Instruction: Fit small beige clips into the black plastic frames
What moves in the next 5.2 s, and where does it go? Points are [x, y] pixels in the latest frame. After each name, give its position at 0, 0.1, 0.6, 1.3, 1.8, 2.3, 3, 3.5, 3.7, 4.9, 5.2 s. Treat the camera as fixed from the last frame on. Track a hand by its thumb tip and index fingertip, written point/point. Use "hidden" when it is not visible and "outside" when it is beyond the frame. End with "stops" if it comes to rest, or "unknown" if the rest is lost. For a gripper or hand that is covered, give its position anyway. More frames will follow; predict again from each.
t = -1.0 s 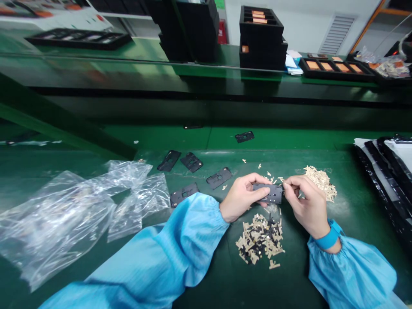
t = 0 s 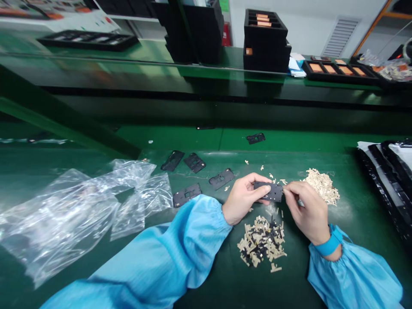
black plastic frame: [268, 191] [267, 188] [269, 190] [302, 135] [313, 123] stops
small beige and black clip: hidden hidden hidden hidden [273, 225] [275, 213] [277, 194] [276, 194] [277, 193] [273, 194] [279, 191]
left hand: [273, 187]/[269, 184] [272, 185]/[267, 181] [274, 187]/[270, 184] [265, 174]/[269, 173] [264, 174]/[268, 175] [275, 195]/[273, 199] [279, 197]/[272, 199] [277, 195]/[272, 196] [277, 193]/[274, 194] [272, 194]/[271, 199] [260, 178]/[265, 187]
right hand: [287, 194]/[282, 195] [286, 196]/[282, 198] [275, 201]/[277, 179] [289, 183]/[286, 182] [276, 225]/[272, 227] [275, 213]/[280, 217] [281, 187]/[278, 192] [278, 192]/[279, 196] [278, 191]/[280, 196] [277, 196]/[277, 202] [283, 189]/[284, 195]

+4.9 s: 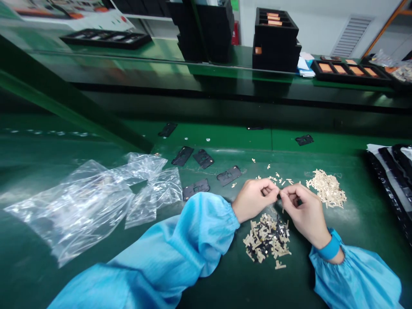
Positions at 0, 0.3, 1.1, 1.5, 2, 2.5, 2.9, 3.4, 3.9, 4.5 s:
small beige and black clip: [279, 193] [286, 190] [280, 192] [280, 192] [280, 192] [280, 192] [280, 193] [288, 188] [283, 196] [282, 192]
left hand: [278, 193]/[276, 198] [267, 177]/[271, 186] [276, 191]/[277, 194] [275, 192]/[278, 195] [275, 192]/[277, 195] [275, 192]/[277, 195] [275, 193]/[278, 196] [273, 187]/[274, 189] [286, 199]/[285, 187] [278, 189]/[275, 194]
right hand: [283, 195]/[283, 201] [289, 188]/[290, 194] [286, 193]/[284, 199] [284, 192]/[282, 197] [283, 193]/[281, 197] [282, 192]/[279, 196] [280, 193]/[282, 198] [291, 185]/[291, 195] [285, 197]/[283, 197] [287, 189]/[284, 197]

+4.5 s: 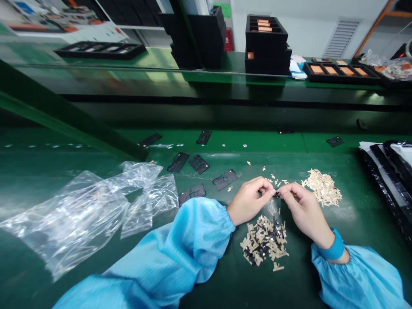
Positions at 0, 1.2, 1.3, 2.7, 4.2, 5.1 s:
black plastic frame: [203, 137] [203, 137] [216, 134] [266, 183] [260, 186] [261, 186]
left hand: [273, 190]/[271, 195] [256, 161]/[257, 163] [238, 147]/[238, 144] [274, 184]/[264, 186] [274, 185]/[261, 189] [275, 186]/[262, 190]

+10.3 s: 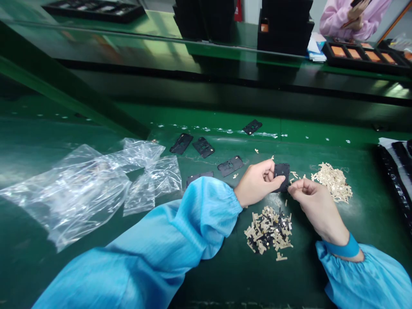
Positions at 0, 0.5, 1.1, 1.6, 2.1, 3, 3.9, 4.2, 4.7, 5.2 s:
black plastic frame: [281, 177] [282, 177] [282, 176] [288, 183] [280, 176] [280, 179] [282, 177] [280, 174] [281, 178] [281, 181]
left hand: [284, 179]/[269, 181] [286, 177]/[269, 179] [286, 176]/[271, 178] [290, 182]/[276, 182] [285, 172]/[276, 165] [287, 174]/[277, 167] [287, 172]/[278, 167] [286, 170]/[275, 166] [286, 176]/[277, 171] [283, 179]/[282, 174]
right hand: [288, 189]/[290, 193] [288, 187]/[291, 193] [288, 185]/[291, 192] [295, 187]/[296, 195] [303, 180]/[301, 181] [299, 185]/[297, 190] [287, 191]/[295, 170] [297, 188]/[293, 185] [299, 180]/[298, 182] [298, 181]/[296, 185]

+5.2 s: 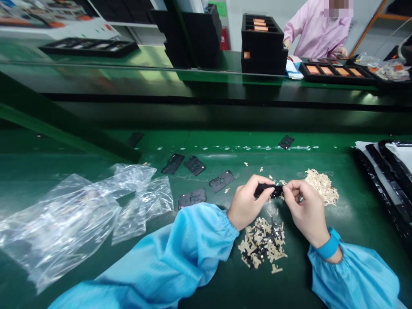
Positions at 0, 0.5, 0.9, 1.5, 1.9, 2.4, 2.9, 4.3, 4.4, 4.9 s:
black plastic frame: [269, 191] [270, 192] [268, 189] [270, 191] [270, 190] [271, 195] [293, 131] stops
small beige and black clip: hidden hidden hidden hidden hidden hidden hidden [275, 209] [273, 209] [279, 192]
left hand: [272, 189]/[271, 184] [273, 191]/[274, 188] [270, 188]/[269, 183] [273, 187]/[267, 183] [275, 186]/[267, 183] [279, 192]/[275, 187] [260, 169]/[264, 170] [265, 175]/[269, 179] [265, 175]/[269, 179] [275, 187]/[277, 196]
right hand: [286, 189]/[285, 193] [282, 186]/[284, 193] [286, 183]/[285, 186] [284, 187]/[282, 190] [284, 192]/[283, 187] [280, 193]/[281, 193] [274, 209]/[276, 211] [278, 208]/[275, 210] [277, 212]/[274, 210] [282, 192]/[283, 195]

